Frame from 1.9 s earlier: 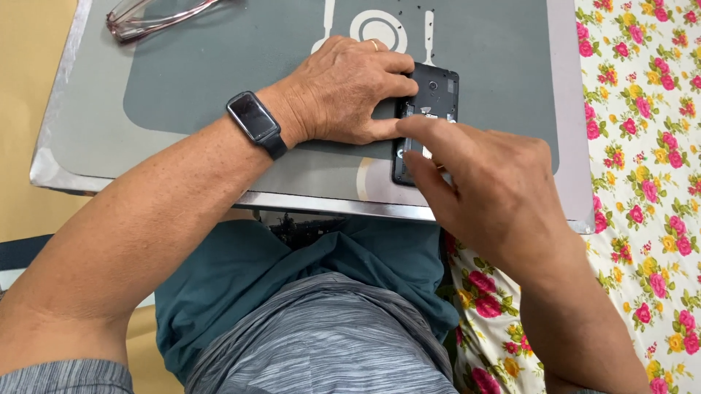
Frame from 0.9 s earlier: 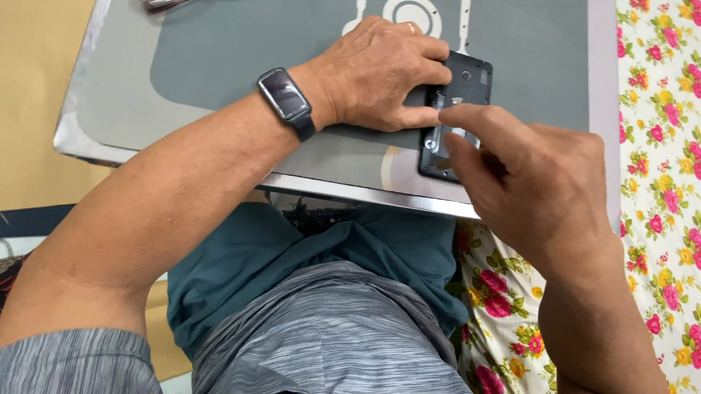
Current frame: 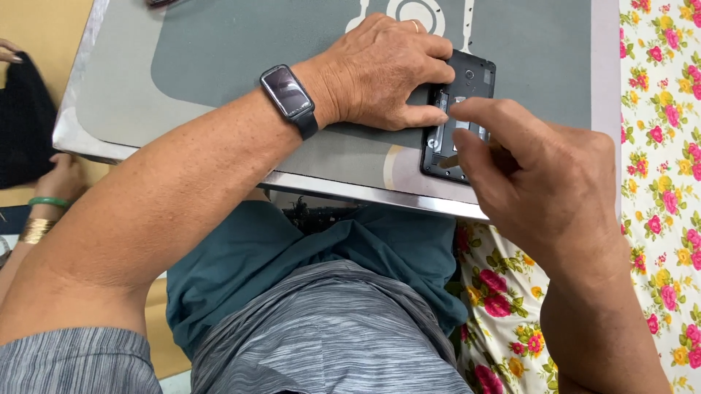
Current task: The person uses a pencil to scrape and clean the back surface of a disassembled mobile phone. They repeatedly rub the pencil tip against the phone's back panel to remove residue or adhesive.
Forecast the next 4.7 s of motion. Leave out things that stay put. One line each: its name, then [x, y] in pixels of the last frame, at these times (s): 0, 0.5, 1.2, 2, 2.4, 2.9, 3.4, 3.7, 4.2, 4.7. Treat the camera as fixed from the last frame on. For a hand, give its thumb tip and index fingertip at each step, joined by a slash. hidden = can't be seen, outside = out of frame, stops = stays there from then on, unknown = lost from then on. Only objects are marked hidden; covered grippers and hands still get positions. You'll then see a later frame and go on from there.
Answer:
gold pencil-like precision screwdriver: [453, 160] [454, 160] [453, 161] [451, 161] [455, 160] [456, 160] [458, 160] [460, 160] [481, 154] [477, 157]
right hand: [470, 127]/[459, 119] [467, 130]/[464, 112] [467, 132]/[462, 120] [460, 132]/[456, 114] [480, 131]/[461, 115] [466, 132]/[466, 110] [478, 140]/[469, 101] [483, 139]/[473, 102] [511, 147]/[498, 98] [504, 147]/[490, 102]

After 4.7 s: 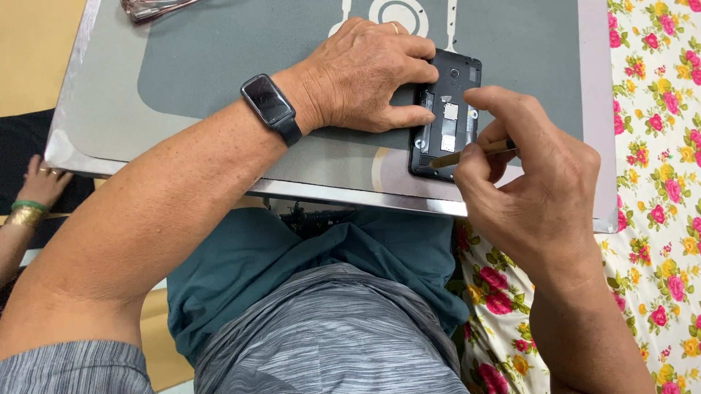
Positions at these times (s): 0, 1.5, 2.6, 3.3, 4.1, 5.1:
gold pencil-like precision screwdriver: [460, 156] [477, 151] [476, 21] [505, 24] [572, 52] [475, 171]
left hand: [433, 117]/[425, 83] [432, 116]/[424, 83] [411, 39]/[419, 19] [411, 24]/[394, 36] [393, 59]/[382, 64] [399, 220]/[430, 139]
right hand: [487, 146]/[469, 101] [498, 138]/[493, 97] [489, 10]/outside [526, 4]/outside [600, 39]/[616, 37] [503, 137]/[488, 139]

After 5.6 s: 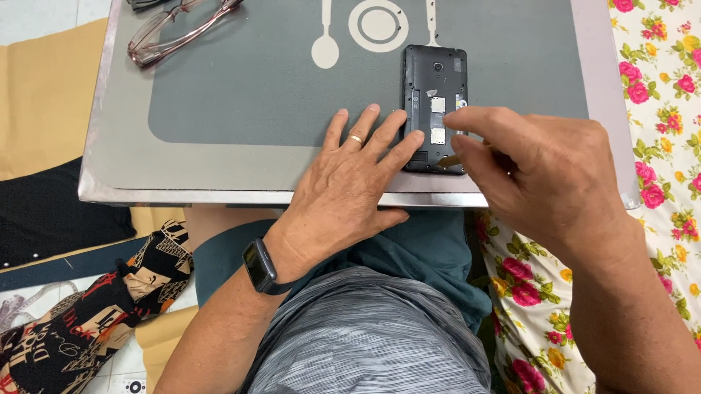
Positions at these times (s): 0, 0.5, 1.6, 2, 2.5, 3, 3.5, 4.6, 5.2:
gold pencil-like precision screwdriver: [453, 161] [456, 145] hidden hidden [461, 153] hidden hidden hidden [456, 155]
right hand: [466, 132]/[452, 126] [431, 124]/[424, 109] [434, 118]/[437, 126] [436, 127]/[438, 114] [449, 145]/[430, 108] [455, 139]/[425, 117] [458, 167]/[406, 146] [438, 150]/[425, 122] [457, 153]/[417, 129]

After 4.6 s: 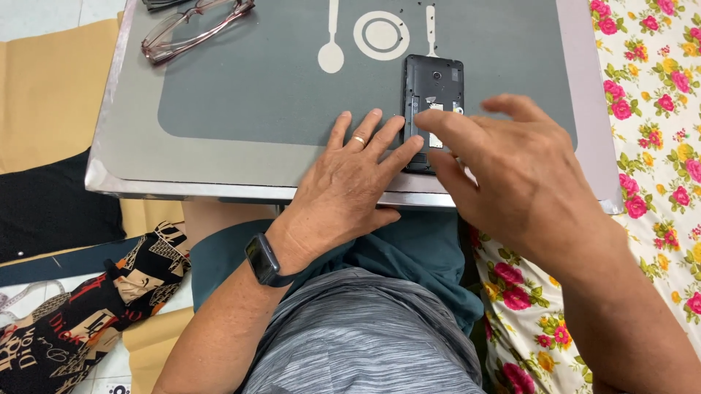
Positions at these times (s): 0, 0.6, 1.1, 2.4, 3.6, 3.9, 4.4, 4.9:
gold pencil-like precision screwdriver: hidden [454, 155] [469, 152] [459, 150] [455, 155] [454, 156] [444, 160] [442, 162]
right hand: [437, 151]/[425, 124] [455, 153]/[418, 130] [442, 142]/[445, 129] [459, 149]/[429, 117] [454, 157]/[411, 141] [460, 154]/[435, 109] [460, 139]/[440, 117] [461, 136]/[439, 120]

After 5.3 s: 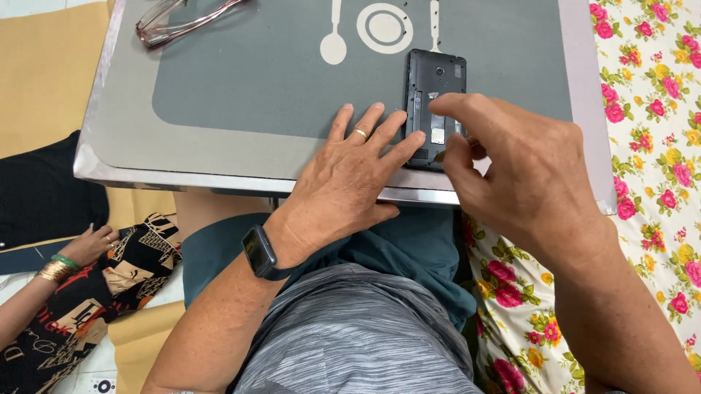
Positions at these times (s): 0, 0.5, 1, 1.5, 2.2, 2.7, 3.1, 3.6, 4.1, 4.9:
gold pencil-like precision screwdriver: [442, 156] [441, 158] [467, 145] [456, 150] [442, 157] stops
right hand: [469, 133]/[437, 110] [456, 127]/[441, 117] [447, 134]/[430, 113] [456, 151]/[415, 122] [466, 135]/[442, 109] [462, 128]/[451, 120] [467, 128]/[443, 114] [459, 127]/[445, 121] [465, 135]/[439, 121] [474, 143]/[445, 110]

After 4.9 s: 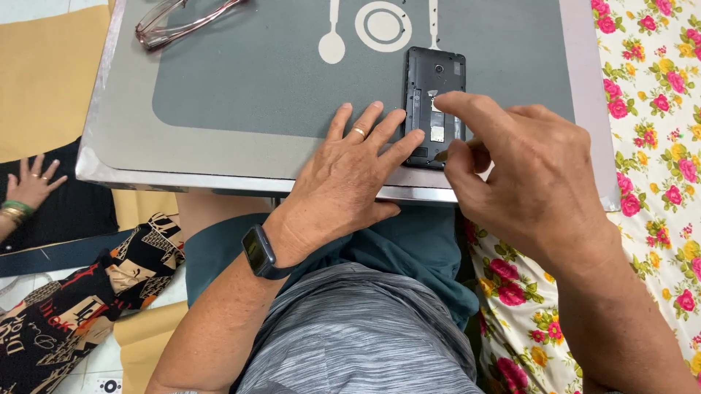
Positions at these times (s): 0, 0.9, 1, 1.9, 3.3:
gold pencil-like precision screwdriver: [444, 155] [445, 154] [444, 154] [465, 142] [480, 142]
right hand: [473, 140]/[444, 107] [466, 134]/[438, 111] [455, 123]/[445, 107] [450, 137]/[432, 104] [453, 133]/[455, 107]

